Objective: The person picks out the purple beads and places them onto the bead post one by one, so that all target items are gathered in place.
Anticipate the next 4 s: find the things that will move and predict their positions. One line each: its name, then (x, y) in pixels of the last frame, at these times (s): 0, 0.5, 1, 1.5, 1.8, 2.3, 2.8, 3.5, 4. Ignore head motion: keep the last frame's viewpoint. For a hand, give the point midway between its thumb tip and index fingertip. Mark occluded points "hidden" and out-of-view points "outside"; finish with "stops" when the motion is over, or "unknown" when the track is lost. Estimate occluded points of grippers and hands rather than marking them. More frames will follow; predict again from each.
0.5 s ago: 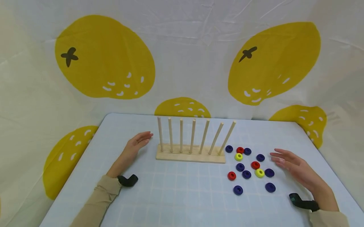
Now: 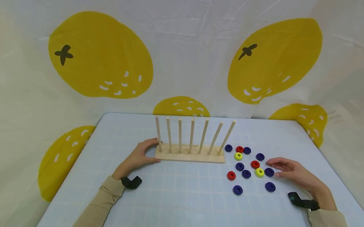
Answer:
purple bead: (269, 172) (269, 172) (269, 172) (269, 171) (270, 171) (272, 168) (274, 159) (269, 141) (265, 127)
right hand: (272, 169) (272, 172) (270, 173) (271, 173) (271, 171) (274, 168) (276, 158) (272, 140) (268, 127)

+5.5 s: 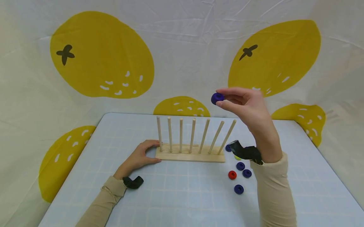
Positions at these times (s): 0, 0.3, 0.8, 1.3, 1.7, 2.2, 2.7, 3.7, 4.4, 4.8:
purple bead: (217, 98) (204, 96) (184, 94) (168, 98) (158, 105) (157, 115) (161, 150) stops
right hand: (218, 97) (204, 96) (184, 93) (169, 98) (158, 105) (157, 113) (157, 115) (170, 106) (207, 114) (238, 116)

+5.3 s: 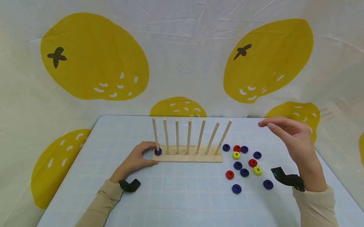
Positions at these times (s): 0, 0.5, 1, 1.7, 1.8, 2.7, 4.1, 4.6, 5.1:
purple bead: (268, 185) (268, 185) (268, 185) (268, 184) (268, 184) (267, 173) (256, 142) (246, 129) (232, 118)
right hand: (268, 124) (280, 149) (273, 176) (268, 186) (268, 186) (267, 175) (257, 142) (248, 130) (233, 117)

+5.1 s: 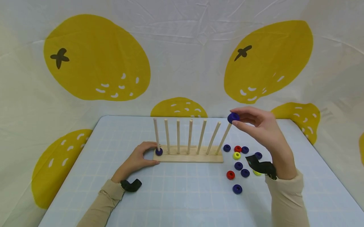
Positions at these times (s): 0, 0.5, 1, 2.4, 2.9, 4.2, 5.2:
purple bead: (233, 118) (216, 108) (195, 104) (155, 114) (155, 119) (159, 149) (159, 149)
right hand: (234, 118) (215, 109) (192, 105) (152, 114) (152, 119) (157, 111) (187, 115)

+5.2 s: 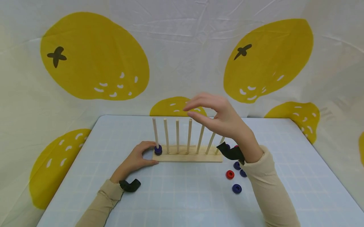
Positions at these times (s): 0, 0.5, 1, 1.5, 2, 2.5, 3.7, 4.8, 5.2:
purple bead: (237, 189) (237, 189) (237, 189) (237, 189) (237, 189) (236, 189) (235, 184) (229, 166) (223, 159)
right hand: (187, 115) (216, 126) (239, 144) (239, 168) (239, 191) (237, 193) (236, 188) (230, 170) (226, 163)

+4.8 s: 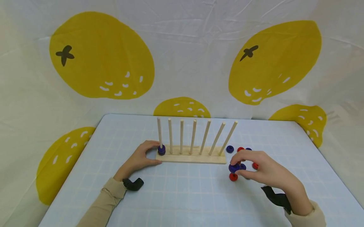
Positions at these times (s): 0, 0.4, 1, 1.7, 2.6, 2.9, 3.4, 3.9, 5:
purple bead: (234, 168) (230, 160) (221, 145) (206, 125) (177, 105) (170, 103) (164, 104) (160, 111) (161, 146)
right hand: (235, 172) (231, 164) (221, 148) (205, 128) (177, 106) (170, 106) (164, 105) (159, 112) (158, 119)

